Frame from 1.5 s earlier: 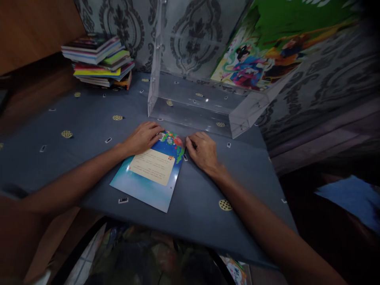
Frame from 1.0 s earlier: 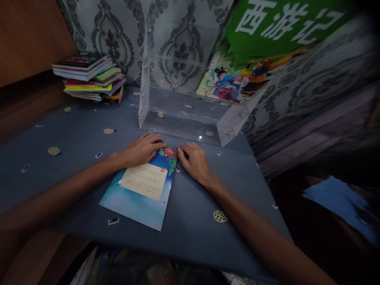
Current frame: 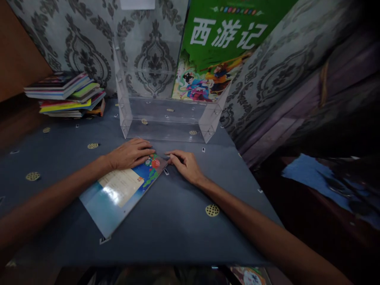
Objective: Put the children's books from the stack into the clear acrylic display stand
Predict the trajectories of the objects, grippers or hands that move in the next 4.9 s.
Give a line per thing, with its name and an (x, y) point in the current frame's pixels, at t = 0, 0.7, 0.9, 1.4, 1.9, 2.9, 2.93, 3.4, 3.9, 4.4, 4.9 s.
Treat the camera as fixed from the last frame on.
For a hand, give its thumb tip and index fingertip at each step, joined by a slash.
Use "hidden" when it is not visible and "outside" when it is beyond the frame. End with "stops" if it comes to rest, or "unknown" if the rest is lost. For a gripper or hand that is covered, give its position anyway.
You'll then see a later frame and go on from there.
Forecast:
left hand: (149, 158)/(155, 155) (161, 169)/(158, 162) (161, 167)/(160, 159) (162, 165)/(161, 159) (162, 165)/(161, 160) (161, 166)/(161, 160) (161, 166)/(161, 160) (161, 166)/(160, 160) (163, 172)/(159, 161) (163, 169)/(160, 163) (139, 152)/(138, 146)
right hand: (170, 155)/(163, 155) (172, 155)/(165, 154) (173, 155)/(165, 154) (173, 155)/(165, 154) (172, 158)/(162, 157) (172, 157)/(163, 156) (172, 157)/(164, 155) (171, 158)/(163, 159) (174, 156)/(165, 155) (170, 161)/(163, 160) (161, 171)/(162, 173)

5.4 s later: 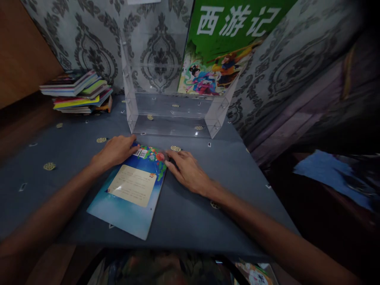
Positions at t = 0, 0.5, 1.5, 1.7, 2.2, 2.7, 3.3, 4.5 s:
blue children's book with cartoon fish cover: (132, 184) (137, 185) (138, 182) (138, 182) (146, 190) (145, 189) (145, 194) (147, 197)
left hand: (138, 146)/(135, 142) (137, 146)/(132, 145) (161, 162)/(168, 154) (163, 162)/(169, 154) stops
right hand: (165, 162)/(162, 155) (163, 168)/(158, 154) (171, 161)/(168, 143) (174, 161)/(170, 145) (169, 194)/(162, 174) (172, 252)/(164, 219) (172, 251)/(165, 224) (123, 250)/(121, 216)

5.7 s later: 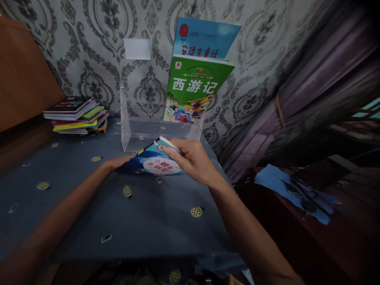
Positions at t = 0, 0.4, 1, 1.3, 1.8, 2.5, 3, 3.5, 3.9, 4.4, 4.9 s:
blue children's book with cartoon fish cover: (151, 162) (157, 159) (159, 159) (154, 167) (150, 186) (148, 183) (143, 182) (142, 183) stops
right hand: (162, 147)/(168, 160) (174, 123)/(183, 139) (181, 166)/(175, 169) (169, 190)/(162, 187) (169, 200)/(164, 202) (165, 194)/(162, 193) (159, 193)/(158, 186) (167, 191)/(168, 179) (167, 185)/(168, 172) (172, 166)/(171, 155) (177, 167)/(173, 156)

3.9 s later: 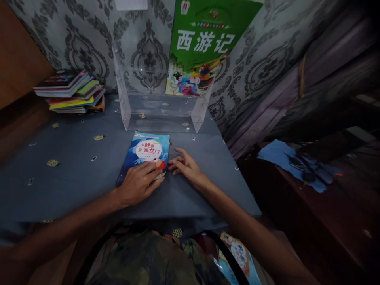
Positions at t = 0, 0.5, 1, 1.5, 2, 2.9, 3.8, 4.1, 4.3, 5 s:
blue children's book with cartoon fish cover: (145, 160) (145, 162) (147, 162) (147, 163) (147, 162) (146, 166) (142, 157) (140, 150) (142, 147) (149, 131)
left hand: (162, 179)/(163, 175) (156, 198)/(156, 186) (175, 148)/(168, 141) (170, 142)/(164, 143) (169, 147)/(164, 144) (141, 146)/(144, 139) (137, 140)/(140, 131) (132, 135)/(133, 126) (130, 133)/(131, 124) (143, 136)/(143, 129)
right hand: (171, 160)/(172, 149) (175, 143)/(174, 133) (181, 144)/(176, 134) (181, 145)/(177, 134) (174, 147)/(169, 141) (151, 206)/(151, 165) (155, 196)/(153, 164) (158, 176)/(161, 156) (157, 169)/(157, 162) (166, 145)/(164, 141)

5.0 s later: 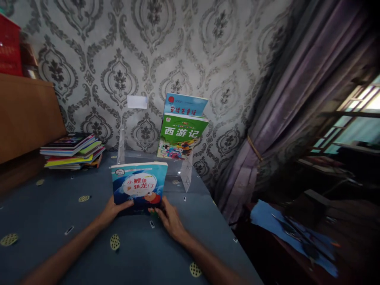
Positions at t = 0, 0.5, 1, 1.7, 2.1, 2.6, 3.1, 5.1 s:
blue children's book with cartoon fish cover: (140, 192) (139, 193) (140, 193) (140, 193) (139, 193) (137, 192) (147, 184) (179, 128)
left hand: (134, 199)/(134, 188) (133, 200)/(132, 191) (133, 200)/(131, 190) (133, 201)/(132, 190) (132, 200)/(131, 191) (133, 199)/(130, 192) (146, 191)/(142, 183) (169, 134)/(165, 128)
right hand: (155, 208)/(154, 202) (158, 213)/(158, 199) (159, 213)/(157, 199) (158, 212)/(156, 206) (157, 211)/(154, 205) (158, 210)/(155, 209) (167, 203)/(163, 202) (192, 145)/(188, 139)

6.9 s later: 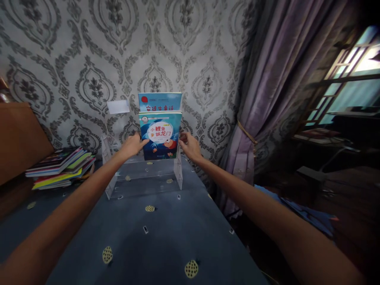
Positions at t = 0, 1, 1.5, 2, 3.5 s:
left hand: (148, 140)/(144, 139) (148, 146)/(143, 138) (146, 143)/(142, 135) (144, 146)/(141, 136) (142, 154)/(146, 147)

